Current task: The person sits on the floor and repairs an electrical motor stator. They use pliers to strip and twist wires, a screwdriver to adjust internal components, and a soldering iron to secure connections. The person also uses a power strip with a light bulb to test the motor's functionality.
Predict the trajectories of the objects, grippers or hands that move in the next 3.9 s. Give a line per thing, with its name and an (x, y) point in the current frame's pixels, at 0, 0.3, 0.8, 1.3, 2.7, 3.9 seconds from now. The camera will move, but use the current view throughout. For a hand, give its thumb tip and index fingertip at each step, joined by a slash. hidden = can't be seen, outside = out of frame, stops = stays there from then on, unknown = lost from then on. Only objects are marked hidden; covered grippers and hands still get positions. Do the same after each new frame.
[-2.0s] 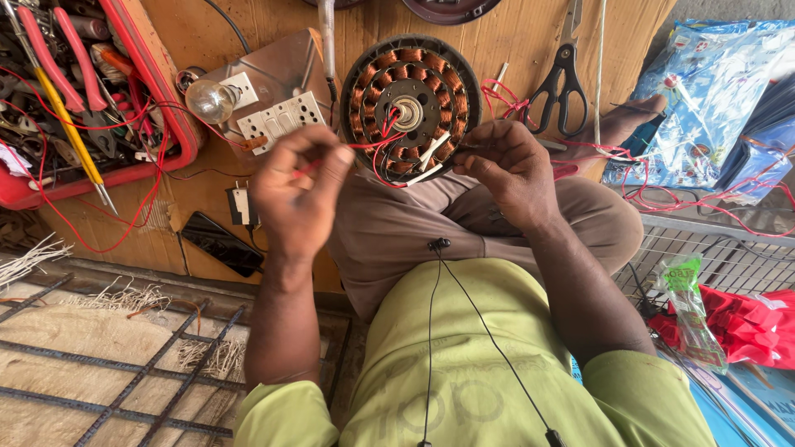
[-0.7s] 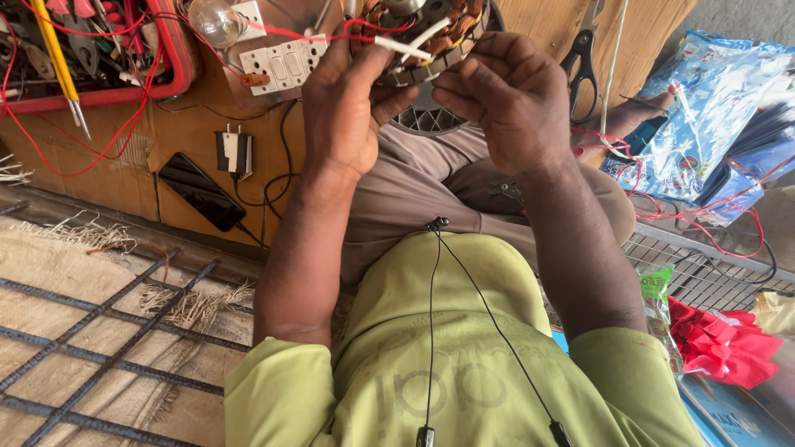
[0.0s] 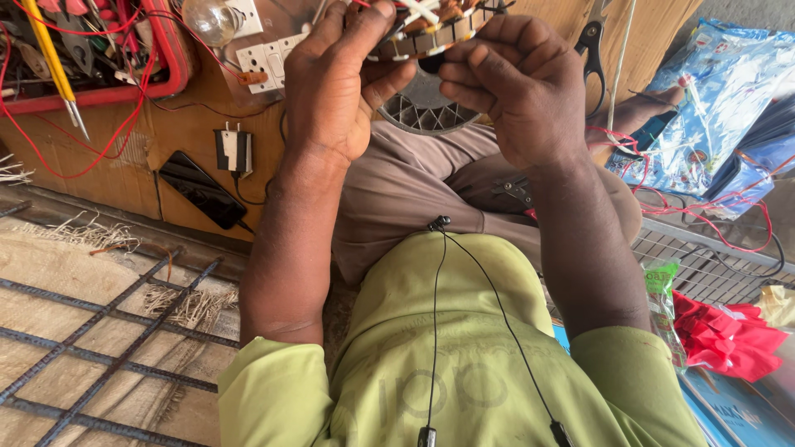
copper-wound motor stator with shaft: (429, 20) (426, 15) (435, 5) outside (440, 8) (452, 11)
yellow-handled tester screwdriver: hidden hidden hidden hidden (585, 62) (545, 79)
left hand: (377, 13)/outside (382, 20)/(386, 0) (384, 7)/outside (384, 8)/outside (401, 6)/outside (411, 13)/outside
right hand: (484, 50)/(480, 31) (483, 56)/(481, 35) (542, 96)/(544, 88) (511, 114)/(512, 116) (579, 86)/(637, 63) (527, 100)/(568, 76)

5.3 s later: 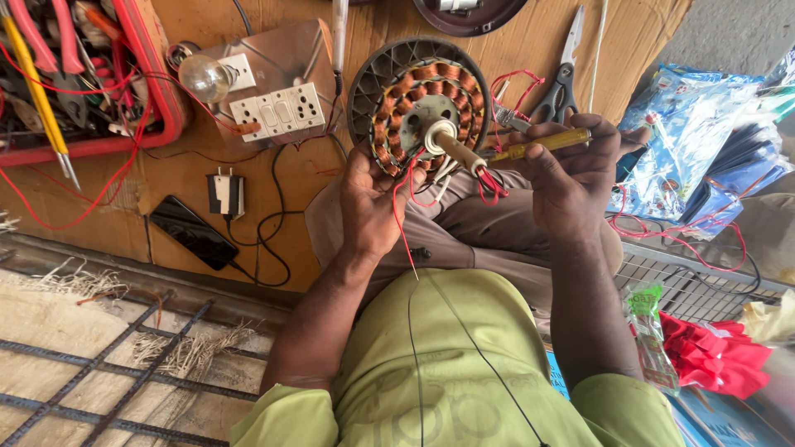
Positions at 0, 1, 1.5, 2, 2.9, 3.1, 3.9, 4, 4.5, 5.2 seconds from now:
copper-wound motor stator with shaft: (429, 122) (436, 124) (435, 121) (435, 119) (436, 117) (436, 117) (439, 117) (437, 118) (448, 121) (453, 148)
yellow-handled tester screwdriver: (537, 145) (541, 135) (532, 131) (533, 146) (534, 118) (530, 110) (558, 138) (572, 140) (585, 149) (592, 138)
left hand: (419, 175)/(395, 140) (421, 173)/(397, 139) (422, 172)/(394, 136) (422, 170)/(395, 135) (423, 168)/(397, 134) (425, 168)/(396, 134) (425, 166)/(401, 132) (426, 169)/(404, 138) (425, 164)/(410, 129) (405, 140)/(418, 139)
right hand: (536, 150)/(577, 119) (531, 136)/(579, 101) (520, 136)/(564, 99) (519, 149)/(564, 127) (528, 114)/(563, 86) (526, 105)/(553, 74) (568, 131)/(573, 99) (597, 126)/(593, 108) (604, 142)/(600, 136) (605, 141)/(609, 126)

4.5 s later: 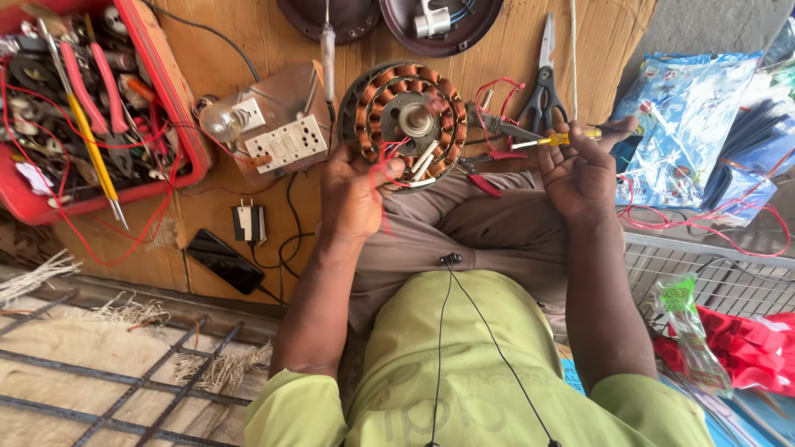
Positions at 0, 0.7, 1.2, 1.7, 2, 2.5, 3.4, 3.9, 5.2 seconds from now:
copper-wound motor stator with shaft: (410, 124) (411, 145) (405, 150) (409, 160) (406, 159) (406, 160) (405, 155) (384, 175) (409, 140)
yellow-handled tester screwdriver: (562, 138) (565, 126) (565, 130) (556, 168) (532, 199) (519, 204) (492, 195) (494, 193) (500, 189)
left hand: (394, 164)/(378, 136) (367, 143)/(380, 141) (362, 148)/(375, 147) (376, 168)/(386, 161) (380, 166)/(385, 155) (383, 167)/(389, 154) (374, 155)/(383, 149) (396, 230)/(346, 172) (426, 156)/(420, 127)
right hand: (577, 129)/(574, 123) (577, 128)/(580, 113) (576, 132)/(582, 119) (570, 170)/(580, 161) (539, 201)/(547, 189) (508, 209)/(525, 197) (473, 196)/(489, 185) (466, 190)/(480, 180) (468, 179)/(473, 174)

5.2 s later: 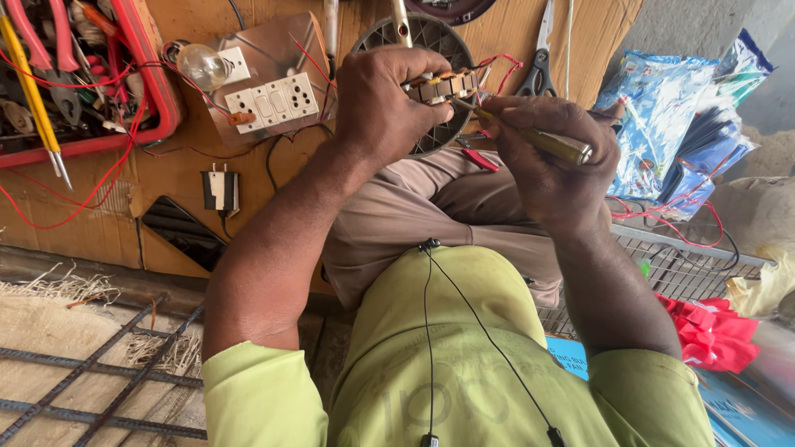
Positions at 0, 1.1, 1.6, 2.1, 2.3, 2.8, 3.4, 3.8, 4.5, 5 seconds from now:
copper-wound motor stator with shaft: (432, 86) (434, 105) (432, 110) (434, 112) (435, 111) (434, 108) (438, 98) stops
yellow-handled tester screwdriver: (537, 137) (568, 176) (545, 174) (537, 172) (537, 172) (538, 159) (522, 132) (518, 112) (537, 115) (523, 128)
left hand: (448, 106)/(446, 71) (445, 131)/(450, 104) (446, 132)/(451, 109) (446, 127)/(451, 105) (443, 130)/(451, 104) (447, 122)/(449, 101) (445, 121)/(447, 85) stops
right hand: (501, 127)/(510, 118) (539, 182)/(559, 174) (519, 183)/(540, 175) (515, 178)/(535, 172) (515, 180)/(532, 174) (516, 169)/(533, 161) (515, 144)/(538, 129) (511, 125)/(530, 101) (538, 129)/(545, 102) (474, 130)/(472, 120)

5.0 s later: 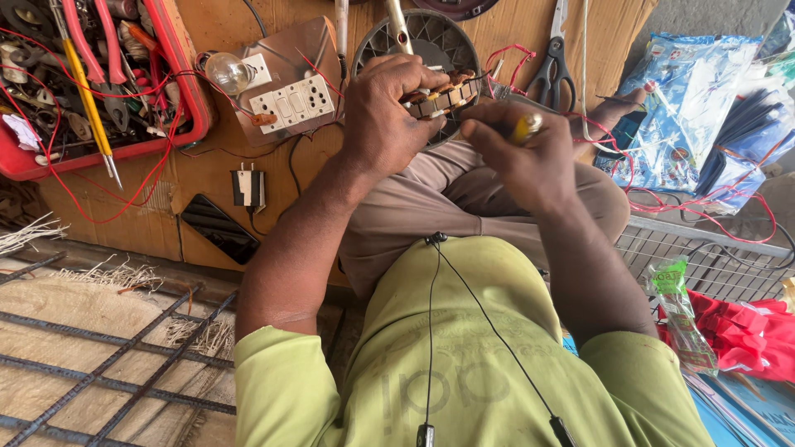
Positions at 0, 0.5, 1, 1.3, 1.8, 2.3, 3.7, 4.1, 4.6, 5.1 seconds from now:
copper-wound motor stator with shaft: (436, 94) (436, 104) (437, 104) (438, 105) (439, 106) (434, 108) (429, 116) stops
yellow-handled tester screwdriver: (519, 125) (503, 133) (490, 144) (486, 146) (485, 147) (529, 125) (575, 140) (529, 121) (565, 117) (515, 164)
left hand: (444, 117)/(442, 86) (443, 117)/(442, 96) (441, 123)/(444, 95) (439, 123)/(445, 95) (440, 122)/(446, 97) (447, 122)/(441, 99) (437, 127)/(440, 110) (433, 132)/(440, 110) (438, 131)/(440, 111) (442, 137)/(443, 116)
right hand: (471, 129)/(470, 119) (457, 131)/(459, 127) (461, 133)/(465, 133) (460, 135)/(465, 136) (459, 137)/(465, 136) (516, 133)/(527, 105) (566, 150)/(608, 87) (479, 123)/(484, 107) (524, 105)/(525, 105) (476, 167)/(471, 148)

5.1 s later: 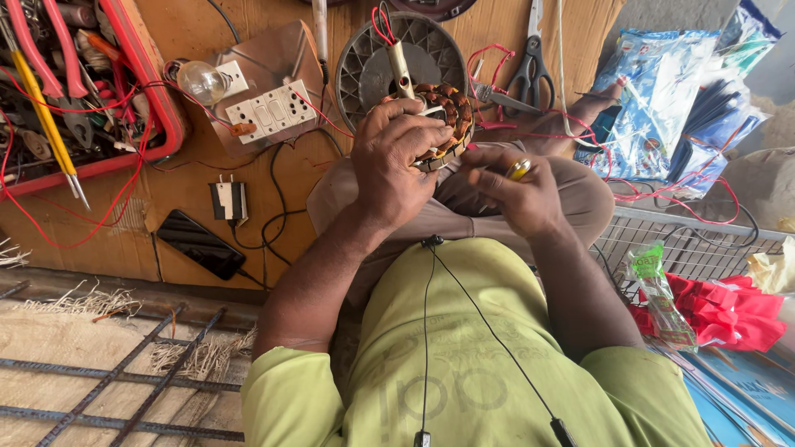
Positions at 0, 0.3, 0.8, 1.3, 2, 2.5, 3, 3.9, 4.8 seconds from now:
copper-wound motor stator with shaft: (431, 125) (431, 127) (431, 126) (432, 127) (419, 85) (420, 81) (427, 86) (431, 95) (427, 93)
yellow-handled tester screwdriver: (514, 173) (499, 175) (483, 171) (482, 170) (580, 123) (533, 112) (514, 105) (507, 105) (477, 107)
left hand: (445, 150)/(448, 131) (446, 152)/(450, 133) (439, 154)/(450, 135) (439, 156)/(450, 135) (436, 107)/(423, 53) (438, 108)/(422, 64) (439, 113)/(429, 74) (445, 121)/(433, 86) (450, 119)/(431, 87)
right hand: (476, 177)/(469, 157) (461, 179)/(455, 173) (458, 170)/(459, 171) (455, 174)/(458, 175) (593, 133)/(607, 115) (541, 123)/(547, 105) (528, 105)/(528, 93) (501, 116)/(504, 106) (496, 113)/(484, 103)

